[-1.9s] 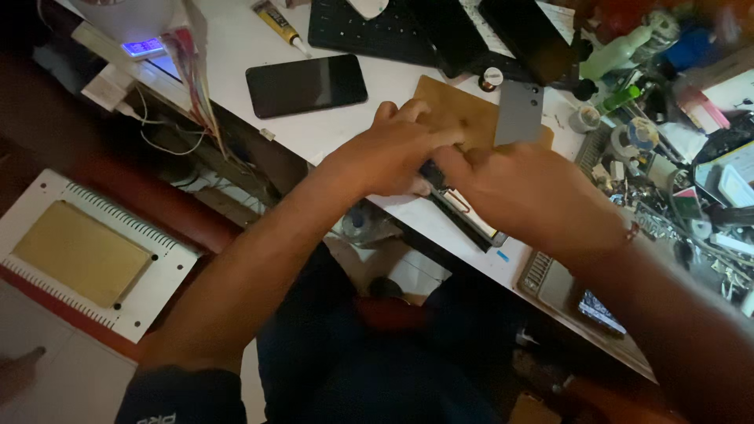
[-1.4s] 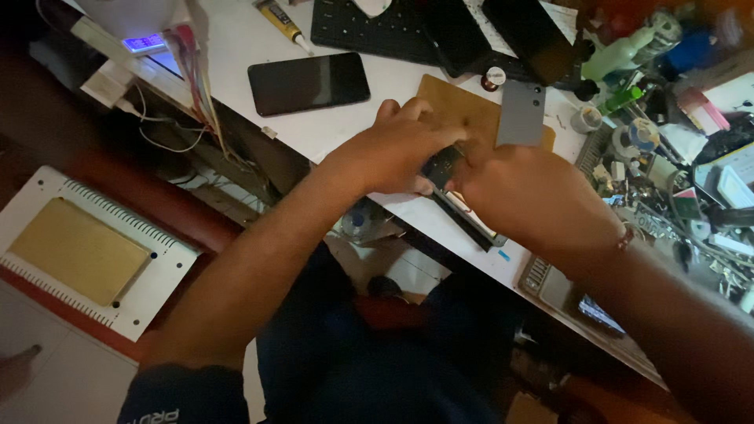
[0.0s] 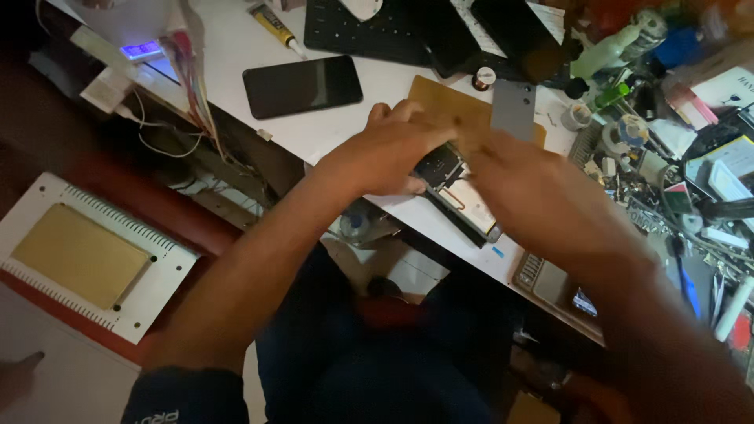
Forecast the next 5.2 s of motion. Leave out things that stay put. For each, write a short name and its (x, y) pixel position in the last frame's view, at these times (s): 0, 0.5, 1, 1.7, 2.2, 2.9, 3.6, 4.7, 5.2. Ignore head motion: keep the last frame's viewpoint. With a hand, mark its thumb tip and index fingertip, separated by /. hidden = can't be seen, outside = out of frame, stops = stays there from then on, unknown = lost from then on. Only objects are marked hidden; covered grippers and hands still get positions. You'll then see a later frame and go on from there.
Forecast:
small precision screwdriver: hidden hidden (607, 290) (608, 290) (565, 281) hidden hidden hidden hidden
left hand: (418, 189)/(455, 141) (417, 205)/(449, 205) (442, 218)/(460, 215) (546, 274)/(545, 261) (532, 264)/(528, 268) (494, 254)/(473, 207) (496, 283)/(494, 236) (499, 286)/(488, 239) (495, 285)/(488, 241)
right hand: (465, 157)/(461, 131) (612, 291)/(617, 284) (605, 289)/(607, 282) (614, 292)/(611, 288) (575, 284)/(571, 281) (548, 210)/(543, 218) (458, 171)/(458, 185) (476, 173)/(428, 147) (461, 170)/(436, 160)

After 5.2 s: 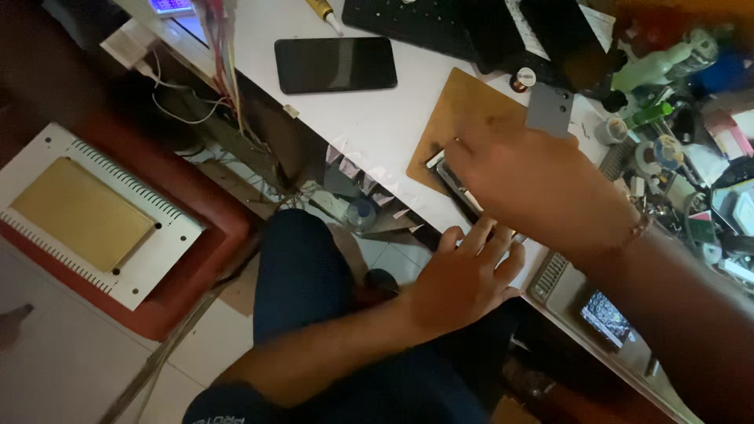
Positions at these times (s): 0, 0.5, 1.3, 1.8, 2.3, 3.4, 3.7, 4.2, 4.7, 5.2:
small precision screwdriver: hidden hidden hidden hidden (638, 301) (656, 320) (666, 313) (633, 286) (628, 253) (534, 173)
left hand: (514, 292)/(515, 247) (516, 294)/(515, 247) (523, 291)/(522, 248) (536, 278)/(529, 242) (575, 275)/(591, 260) (576, 265)/(593, 267) (611, 270)/(611, 255) (582, 252)/(575, 233) (566, 230)/(557, 218) (530, 287)/(525, 246)
right hand: (501, 171)/(476, 156) (495, 162)/(483, 161) (496, 172)/(483, 166) (629, 311)/(632, 306) (638, 297)/(640, 295) (665, 322)/(661, 322) (669, 316)/(673, 316) (649, 285)/(647, 288) (641, 251)/(635, 251) (536, 174)/(535, 173)

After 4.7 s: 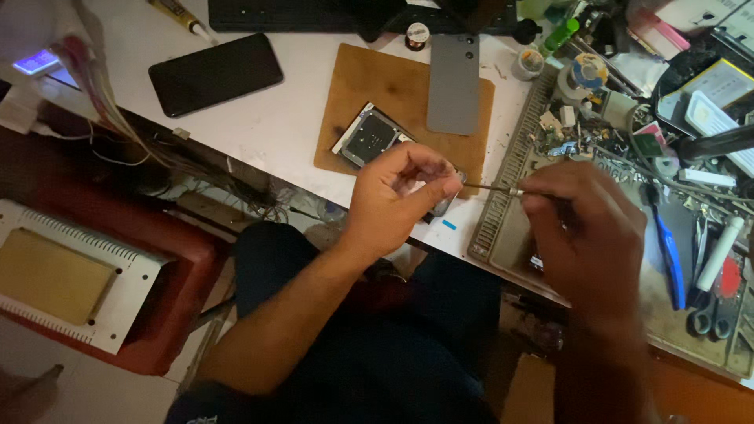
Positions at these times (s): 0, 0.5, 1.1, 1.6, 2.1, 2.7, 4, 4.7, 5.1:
small precision screwdriver: (518, 192) (392, 134) hidden hidden hidden hidden hidden (589, 243) (541, 236)
left hand: (457, 183)/(447, 173) (452, 248)/(434, 208) (448, 246)/(426, 198) (448, 251)/(428, 199) (445, 250)/(425, 200) (443, 252)/(420, 206) (446, 251)/(427, 208) (472, 230)/(461, 200) (491, 233)/(487, 219)
right hand: (531, 187)/(525, 188) (395, 134)/(392, 134) (343, 132)/(338, 144) (356, 131)/(334, 148) (365, 142)/(319, 113) (365, 136)/(351, 121) (369, 147)/(358, 101) (594, 240)/(588, 238) (566, 232)/(546, 224)

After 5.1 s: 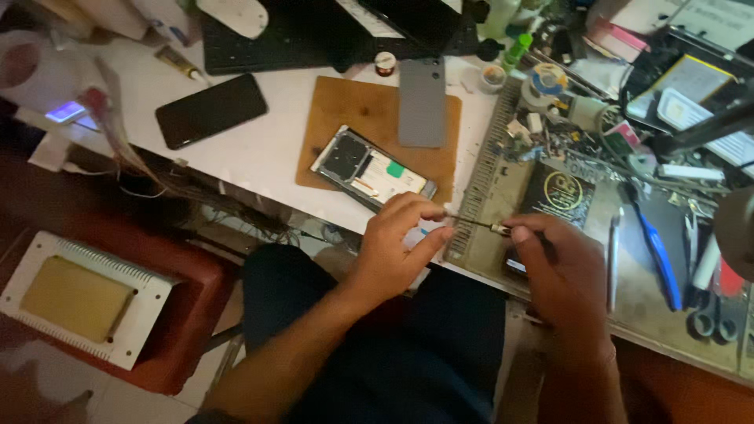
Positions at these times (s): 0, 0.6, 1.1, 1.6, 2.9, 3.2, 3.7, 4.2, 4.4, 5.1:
small precision screwdriver: (502, 230) (466, 231) (451, 213) (451, 203) (429, 175) (426, 177) (426, 177) (425, 178) (418, 179) (419, 182)
left hand: (449, 229)/(447, 216) (420, 234)/(425, 238) (409, 217)/(412, 219) (400, 205)/(405, 211) (386, 202)/(402, 203) (391, 205)/(407, 198) (398, 209)/(410, 191) (395, 203)/(406, 195) (396, 200)/(405, 197) (397, 214)/(405, 200)
right hand: (522, 224)/(507, 218) (491, 238)/(474, 233) (466, 218)/(456, 210) (468, 199)/(458, 198) (455, 179)/(440, 182) (447, 182)/(436, 185) (458, 181)/(443, 189) (463, 177)/(443, 192) (452, 176)/(434, 186) (464, 194)/(431, 174)

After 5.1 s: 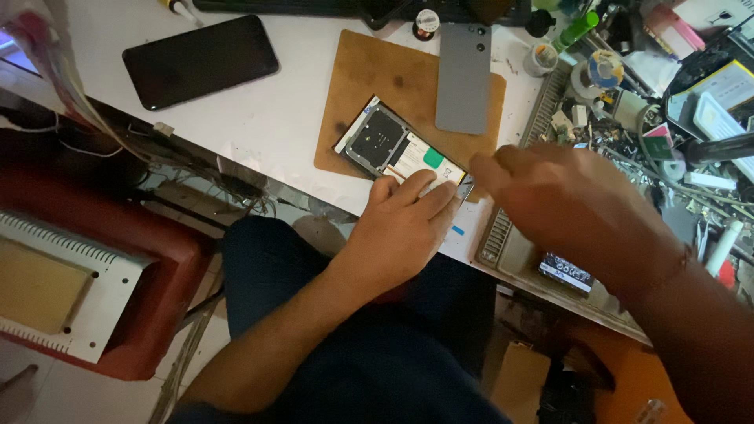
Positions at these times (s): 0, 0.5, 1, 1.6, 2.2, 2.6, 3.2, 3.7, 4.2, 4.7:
small precision screwdriver: (471, 183) (471, 182) (467, 186) (542, 184) (560, 237) (584, 255) (552, 264) (512, 207) (491, 198) hidden
left hand: (445, 218)/(455, 202) (438, 209)/(452, 202) (432, 209)/(446, 209) (446, 223)/(461, 199) (492, 235)/(501, 213) (541, 247)/(537, 228) (509, 253)/(506, 254) (430, 211)/(445, 212) (413, 228)/(445, 209) (409, 227)/(441, 213)
right hand: (523, 202)/(489, 176) (541, 172)/(510, 178) (524, 183)/(499, 179) (557, 196)/(560, 193) (564, 242)/(567, 232) (583, 261)/(588, 255) (566, 267)/(560, 258) (542, 214)/(527, 220) (514, 207)/(505, 211) (517, 202)/(491, 186)

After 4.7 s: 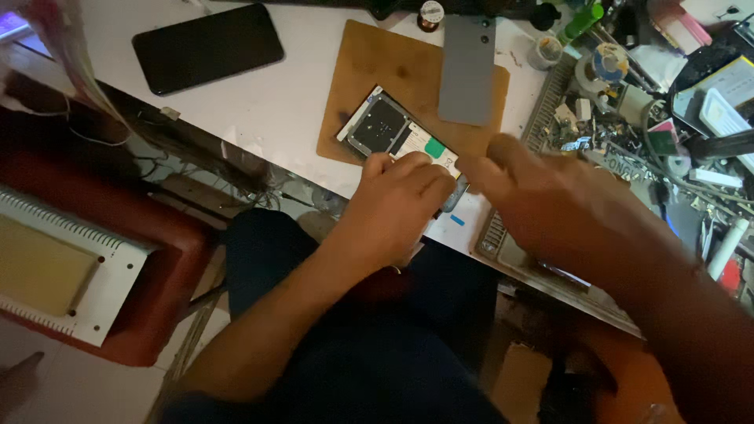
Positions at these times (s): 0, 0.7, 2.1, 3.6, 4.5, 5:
small precision screwdriver: hidden hidden (578, 214) (586, 242) (578, 224) (433, 106)
left hand: (407, 214)/(438, 199) (417, 203)/(440, 194) (441, 218)/(450, 198) (546, 225)/(544, 219) (550, 237)/(543, 179) (442, 218)/(434, 171)
right hand: (513, 186)/(488, 170) (514, 183)/(494, 174) (597, 220)/(590, 212) (602, 247)/(596, 246) (599, 230)/(591, 225) (451, 101)/(444, 111)

